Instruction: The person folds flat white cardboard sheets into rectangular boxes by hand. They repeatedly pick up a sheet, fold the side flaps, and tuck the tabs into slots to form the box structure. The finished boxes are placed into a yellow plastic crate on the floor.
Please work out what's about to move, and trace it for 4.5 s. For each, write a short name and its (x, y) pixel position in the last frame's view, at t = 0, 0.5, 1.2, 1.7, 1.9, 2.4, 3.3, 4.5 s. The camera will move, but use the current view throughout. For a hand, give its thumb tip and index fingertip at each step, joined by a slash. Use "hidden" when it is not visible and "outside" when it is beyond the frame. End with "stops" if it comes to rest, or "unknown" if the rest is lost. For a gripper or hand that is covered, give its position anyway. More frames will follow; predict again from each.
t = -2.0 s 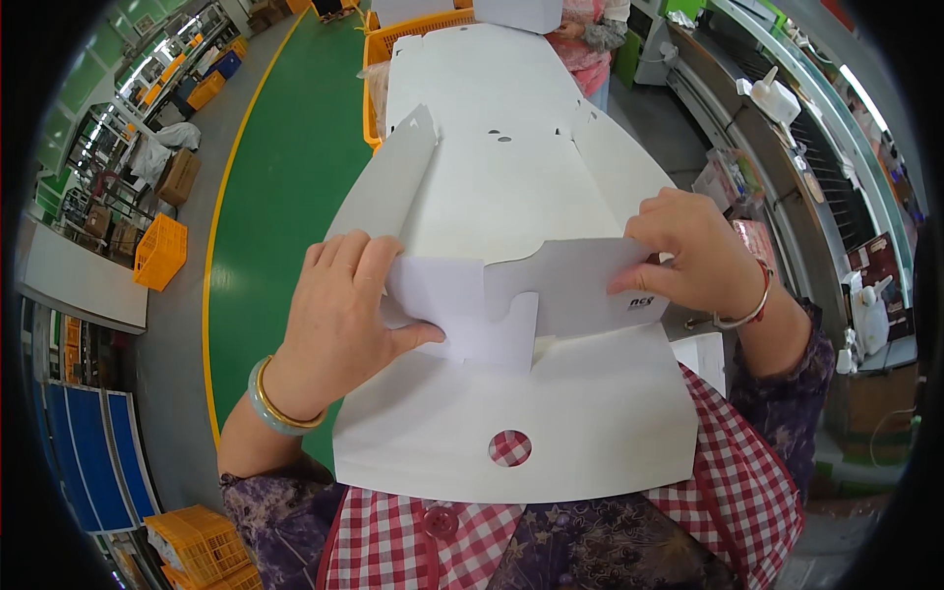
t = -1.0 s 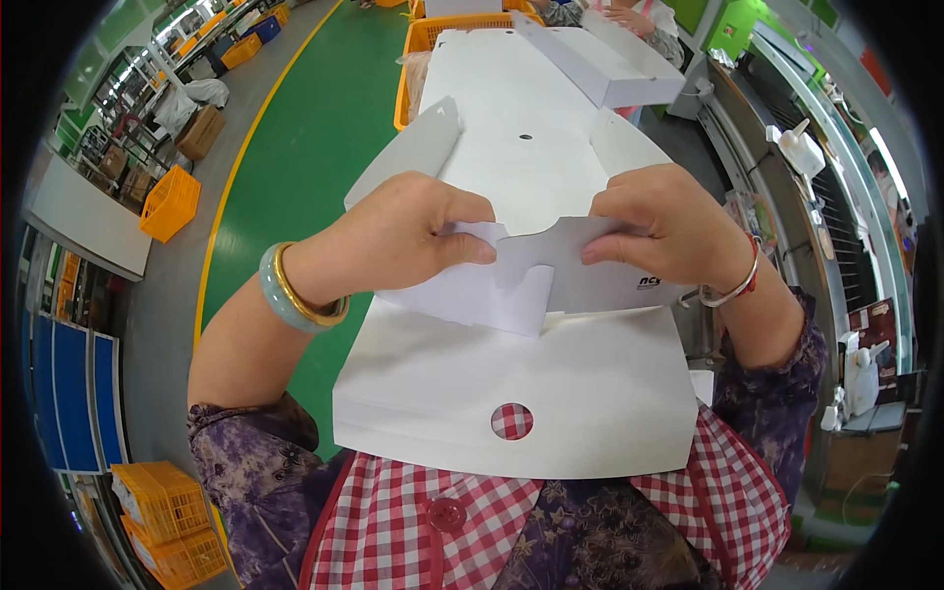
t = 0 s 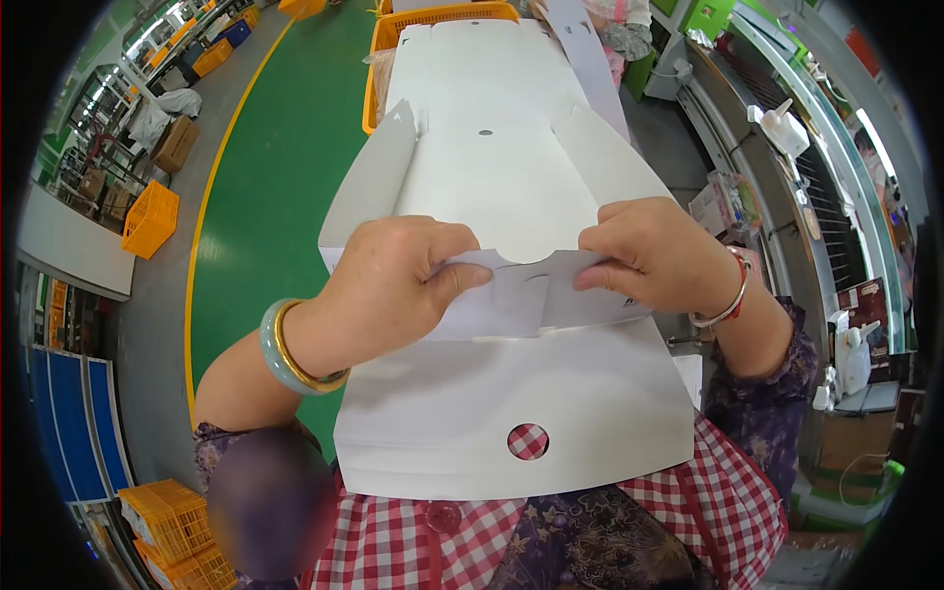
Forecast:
white cardboard box: (501, 268) (498, 255) (494, 194) (463, 156) (464, 166) (467, 163) (453, 152) (456, 158)
left hand: (470, 281)/(472, 262) (373, 310)/(364, 273) (374, 300)/(370, 298) (383, 230)/(379, 238) (411, 252)/(401, 261) (435, 293)/(433, 275) (438, 278)/(427, 267) (439, 282)/(428, 274)
right hand: (585, 287)/(604, 266) (650, 320)/(649, 272) (623, 303)/(631, 302) (539, 239)/(556, 241) (528, 248)/(537, 232) (523, 275)/(519, 268) (521, 261)/(529, 250) (536, 269)/(545, 254)

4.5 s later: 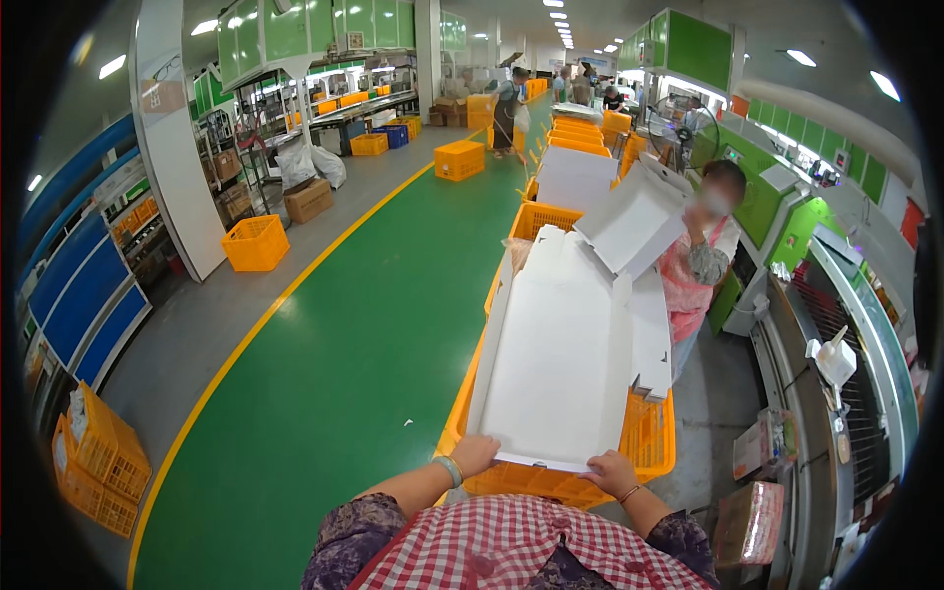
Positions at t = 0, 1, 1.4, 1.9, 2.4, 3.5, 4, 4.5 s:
white cardboard box: (552, 369) (557, 385) (557, 385) (559, 381) (554, 394) (563, 387) (551, 399) (540, 423)
left hand: (497, 461)/(491, 451) (495, 472)/(487, 459) (495, 473)/(486, 461) (478, 483)/(477, 475) (468, 484)/(468, 477) (475, 466)/(473, 465) (456, 479)/(465, 471) (452, 483)/(461, 474)
right hand: (581, 478)/(592, 468) (580, 487)/(595, 478) (579, 486)/(593, 477) (574, 504)/(586, 493) (568, 507)/(579, 498) (582, 505)/(585, 499) (568, 516)/(570, 505) (565, 517)/(568, 504)

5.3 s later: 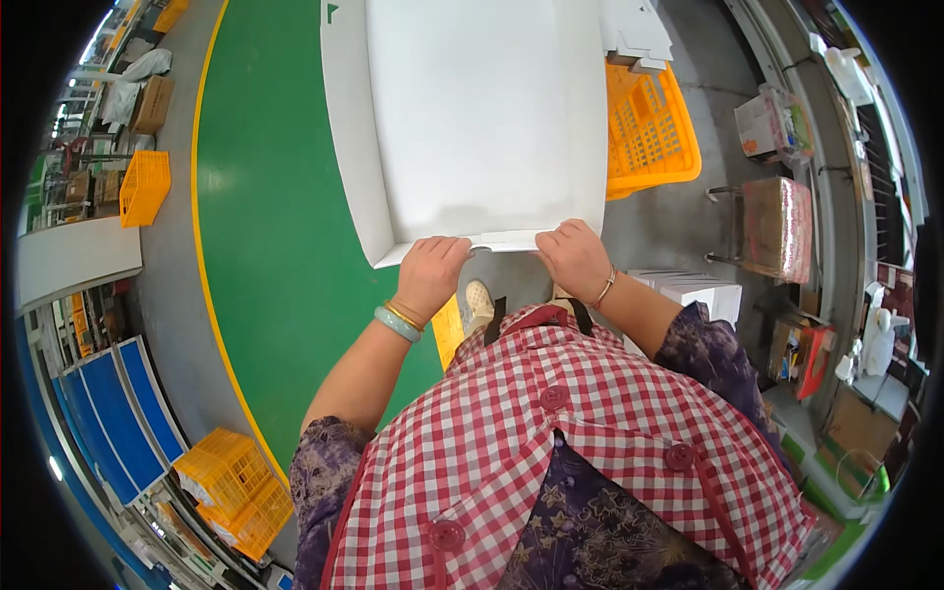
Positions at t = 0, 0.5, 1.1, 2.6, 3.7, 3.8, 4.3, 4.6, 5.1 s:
white cardboard box: (472, 115) (475, 123) (464, 108) (487, 211) (480, 405) (489, 410) (476, 373) (507, 385) (544, 406)
left hand: (468, 256)/(465, 248) (492, 266)/(503, 252) (533, 277)/(530, 265) (308, 294)/(328, 268) (333, 339)/(320, 334) (341, 331)/(331, 323) (347, 354)/(341, 334) (424, 361)/(429, 336) (465, 365)/(466, 339)
right hand: (541, 255)/(547, 253) (601, 214)/(616, 188) (573, 217)/(581, 217) (748, 10)/outside (593, 312)/(679, 242) (581, 330)/(657, 262) (605, 257)/(670, 220) (589, 300)/(667, 245) (623, 337)/(696, 313)

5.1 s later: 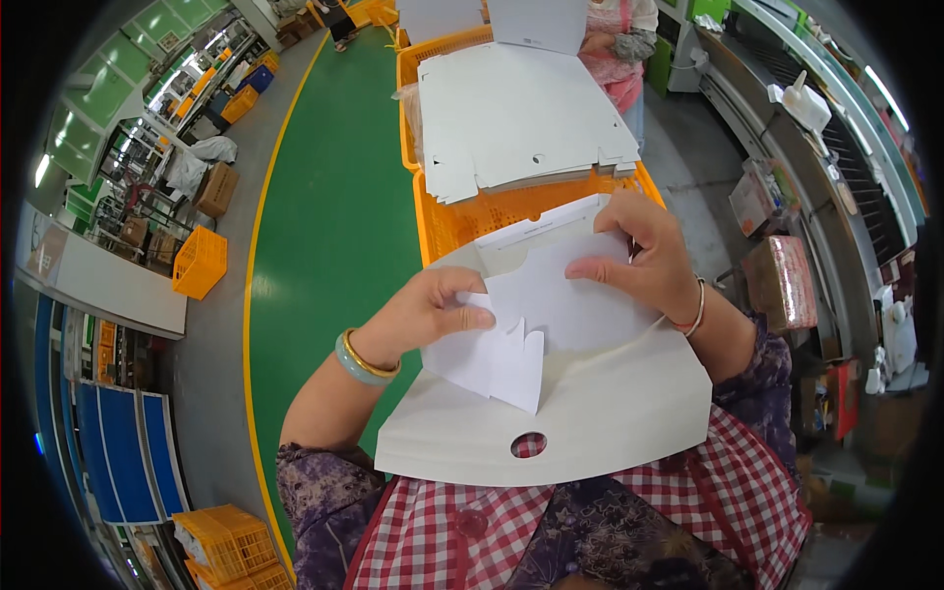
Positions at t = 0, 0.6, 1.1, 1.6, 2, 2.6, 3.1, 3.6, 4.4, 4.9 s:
white cardboard box: (543, 336) (546, 344) (538, 326) (563, 286) (559, 278) (477, 248) (494, 262) (514, 237) (521, 216) (529, 265)
left hand: (493, 318)/(494, 308) (489, 329)/(475, 323) (488, 374)/(471, 293) (492, 339)/(481, 297) (456, 260)/(439, 258) (379, 269)/(376, 217) (377, 326)/(383, 289) (421, 329)/(420, 267) (431, 237)/(403, 200) (452, 271)/(431, 255)
right hand: (575, 270)/(607, 243) (582, 328)/(599, 294) (612, 332)/(610, 273) (633, 318)/(630, 283) (647, 220)/(651, 207) (570, 171)/(572, 165) (632, 240)/(615, 195) (643, 220)/(623, 179) (628, 222)/(625, 147) (599, 239)/(609, 214)

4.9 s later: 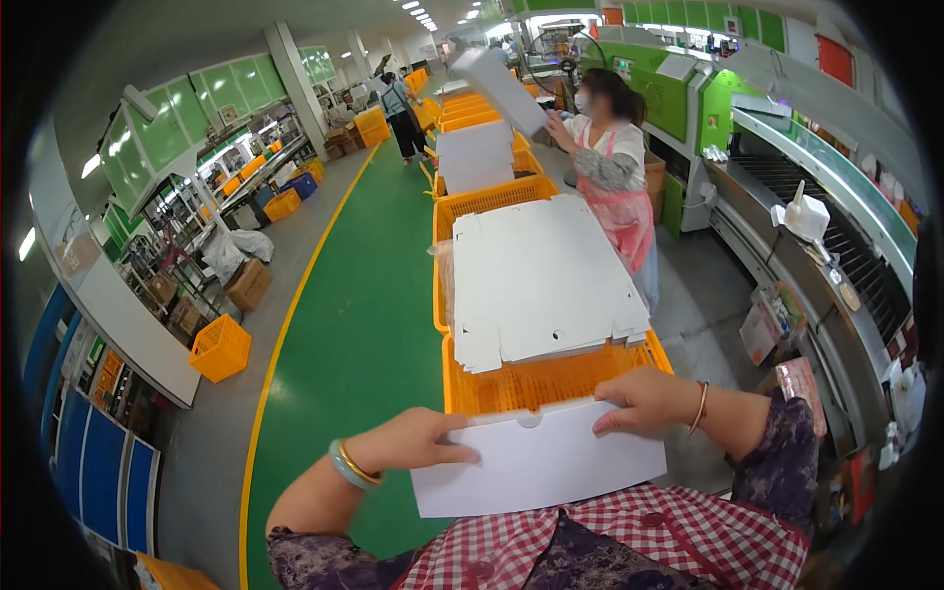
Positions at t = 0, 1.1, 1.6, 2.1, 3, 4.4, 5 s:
white cardboard box: (538, 457) (525, 401) (531, 394) (529, 391) (526, 394) (527, 390) (534, 391)
left hand: (476, 459)/(459, 442) (498, 497)/(495, 486) (503, 489)/(501, 481) (501, 485)/(500, 481) (491, 497)/(483, 489) (490, 490)/(485, 486) (498, 484)/(499, 476)
right hand: (597, 436)/(609, 411) (577, 487)/(578, 483) (580, 481)/(578, 475) (585, 475)/(584, 470) (599, 481)/(602, 475) (592, 477)/(585, 467) (578, 472)/(583, 462)

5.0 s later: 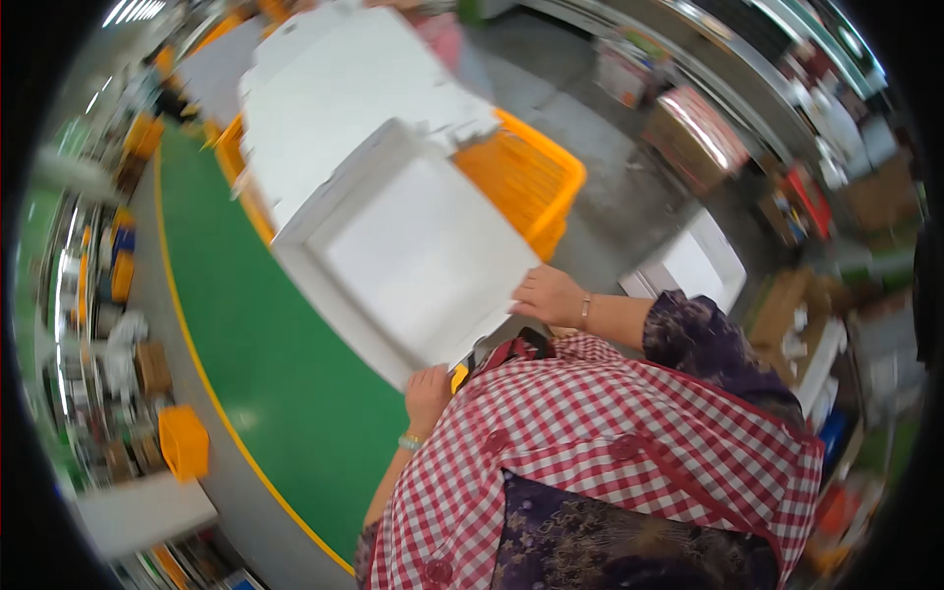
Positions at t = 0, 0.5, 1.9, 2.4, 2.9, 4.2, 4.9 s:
white cardboard box: (409, 258) (492, 249) (706, 253) (686, 260) (679, 255) (651, 238) (651, 238)
left hand: (449, 376)/(444, 368) (455, 392)/(455, 376) (657, 260)/(657, 252) (614, 256)/(612, 253) (608, 256)/(609, 252) (522, 314)/(517, 311) (265, 261)/(265, 265)
right hand: (518, 312)/(514, 298) (579, 307)/(574, 299) (692, 325)/(686, 330) (679, 332)/(676, 339) (668, 330)/(672, 335) (633, 355)/(631, 362) (450, 136)/(460, 129)

